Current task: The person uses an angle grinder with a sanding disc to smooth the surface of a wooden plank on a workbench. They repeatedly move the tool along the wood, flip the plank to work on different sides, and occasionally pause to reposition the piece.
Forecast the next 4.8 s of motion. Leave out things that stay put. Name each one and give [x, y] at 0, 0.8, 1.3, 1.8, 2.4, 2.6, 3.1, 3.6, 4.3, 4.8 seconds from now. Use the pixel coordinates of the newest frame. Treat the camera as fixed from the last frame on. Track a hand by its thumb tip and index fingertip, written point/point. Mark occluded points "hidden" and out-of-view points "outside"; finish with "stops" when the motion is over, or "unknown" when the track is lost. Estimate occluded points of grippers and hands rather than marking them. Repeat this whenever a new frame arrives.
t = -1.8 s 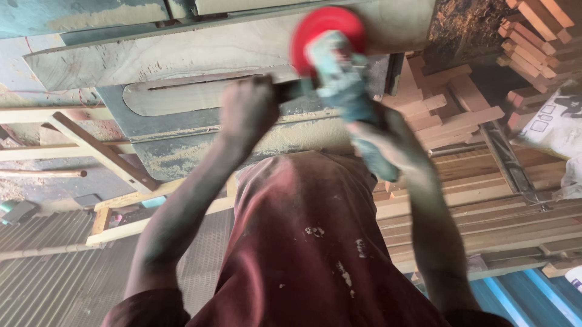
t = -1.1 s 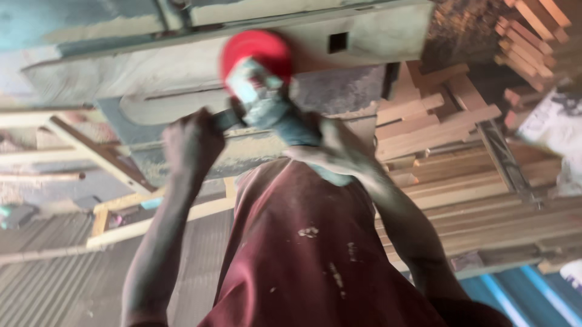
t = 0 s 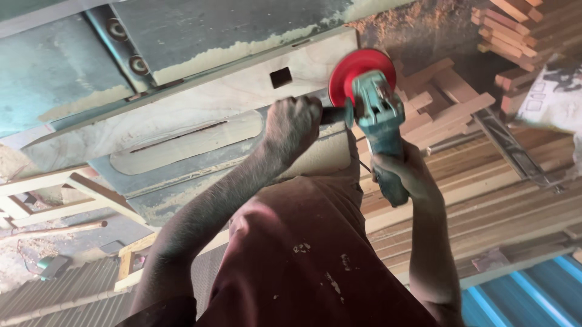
angle grinder with red sanding disc: [377, 114] [397, 109] [370, 102] [366, 96] [349, 103] [349, 114] [339, 107] [377, 104] [408, 123] [420, 122]
left hand: [308, 111]/[304, 111] [328, 109]/[325, 108] [302, 99]/[297, 99] [298, 99]/[295, 97] [280, 110]/[279, 113] [281, 130]/[280, 131] [276, 123]/[276, 122] [313, 118]/[312, 114] [336, 129]/[338, 119] [402, 225]/[416, 222]
right hand: [373, 154]/[372, 149] [397, 151]/[395, 142] [369, 145]/[366, 138] [369, 144]/[366, 139] [355, 144]/[354, 137] [355, 158]/[354, 149] [353, 150]/[350, 141] [382, 144]/[381, 130] [408, 164]/[407, 152] [402, 178]/[398, 157]

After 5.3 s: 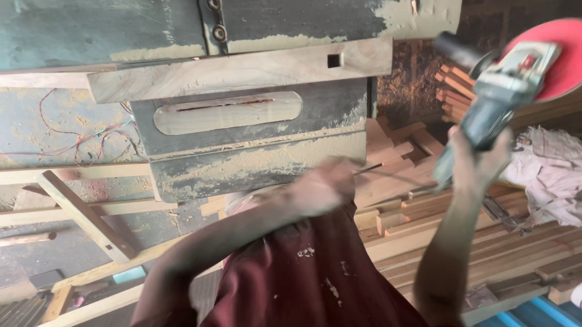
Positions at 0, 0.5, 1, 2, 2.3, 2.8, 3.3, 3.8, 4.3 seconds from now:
angle grinder with red sanding disc: [505, 91] outside outside outside [413, 2] stops
pale wooden plank with square hole: [246, 71] [246, 71] [246, 71] [246, 71] [231, 72] [219, 105] [197, 122] [133, 173] [133, 190]
left hand: [337, 193]/[360, 181] [171, 189]/[165, 183] [185, 183]/[179, 177] [180, 151]/[164, 135] [162, 103]/[129, 73] [162, 139]/[124, 116] [120, 116]/[123, 118] [78, 148]/[93, 149] [58, 178]/[92, 176]
right hand: [456, 134]/[487, 116] outside outside outside [387, 33]/[387, 39] [381, 86]/[395, 77] [367, 62]/[373, 67] [341, 85]/[345, 99] [335, 83]/[344, 91]

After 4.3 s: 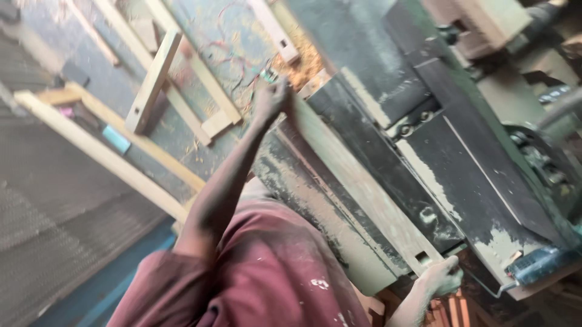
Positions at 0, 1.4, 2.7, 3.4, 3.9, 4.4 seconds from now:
pale wooden plank with square hole: [356, 182] [452, 224] [384, 134] outside outside [297, 20]
left hand: [288, 74]/[291, 92] [381, 132]/[372, 126] [352, 104]/[346, 103] [274, 18]/[275, 21] [265, 92]/[259, 83] [267, 141]/[264, 130]
right hand: [457, 257]/[448, 262] [457, 297]/[469, 299] [395, 248]/[407, 256] [289, 79]/[306, 72] [302, 32]/[318, 31] [322, 55]/[332, 57]

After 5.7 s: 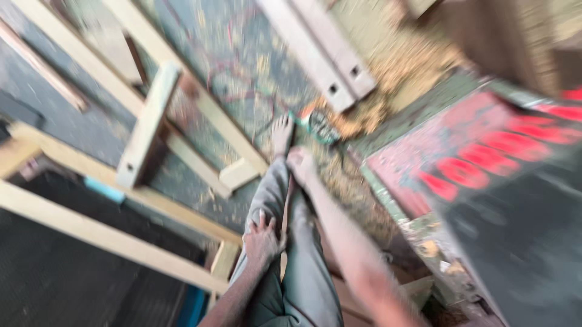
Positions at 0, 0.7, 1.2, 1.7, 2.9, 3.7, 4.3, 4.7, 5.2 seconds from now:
left hand: [283, 232]/[271, 215] [414, 192]/[425, 173] outside outside [492, 280]/[519, 271] [491, 255]/[535, 244] [341, 250]/[337, 229] [318, 275]/[341, 239] [339, 320]/[333, 289]
right hand: [286, 154]/[289, 147] [418, 267]/[417, 256] [431, 285]/[452, 291] [414, 261]/[442, 266] [405, 272]/[412, 278] [396, 260]/[404, 265] [318, 316]/[315, 303] [297, 318]/[297, 305] outside

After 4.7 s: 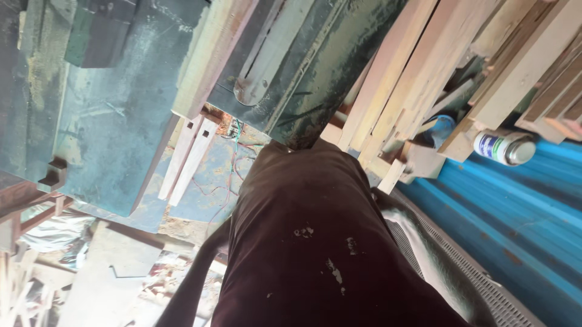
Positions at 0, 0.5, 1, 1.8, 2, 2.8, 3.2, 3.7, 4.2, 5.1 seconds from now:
angle grinder with red sanding disc: outside outside outside outside outside outside outside [291, 101] [299, 93] [239, 111]
greenish wooden plank with square hole: [214, 50] [214, 50] [214, 50] outside outside outside outside outside stops
left hand: [253, 237]/[246, 203] [248, 251]/[258, 230] [285, 224]/[291, 212] [184, 124]/[195, 130] [178, 114]/[192, 118] [193, 70]/[201, 80] [155, 69]/[164, 77] [255, 159]/[261, 159] [269, 128]/[262, 109] [218, 141]/[216, 149]
right hand: [359, 208]/[358, 199] [371, 214]/[369, 207] [411, 183]/[400, 167] [450, 77]/[443, 81] outside outside outside [337, 107]/[322, 115] [333, 124]/[313, 110] [348, 142]/[286, 90]

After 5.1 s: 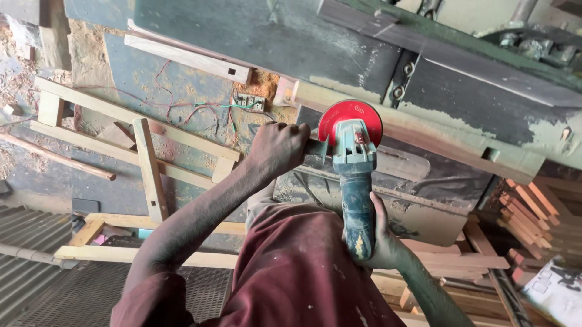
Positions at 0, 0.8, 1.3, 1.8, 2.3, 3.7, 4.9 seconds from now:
angle grinder with red sanding disc: [354, 163] [338, 141] [332, 129] [368, 146] [344, 133] [442, 175] [483, 185]
left hand: [306, 140]/[296, 137] [296, 130]/[285, 131] [291, 128]/[278, 124] [320, 141]/[314, 141] [298, 132]/[291, 136] [381, 173]/[379, 168] [419, 179]/[420, 170]
right hand: [348, 249]/[378, 194] [340, 185]/[345, 176] [337, 173]/[339, 164] [370, 192]/[370, 179] [356, 165]/[356, 169] [442, 208]/[437, 208] [478, 215]/[469, 216]

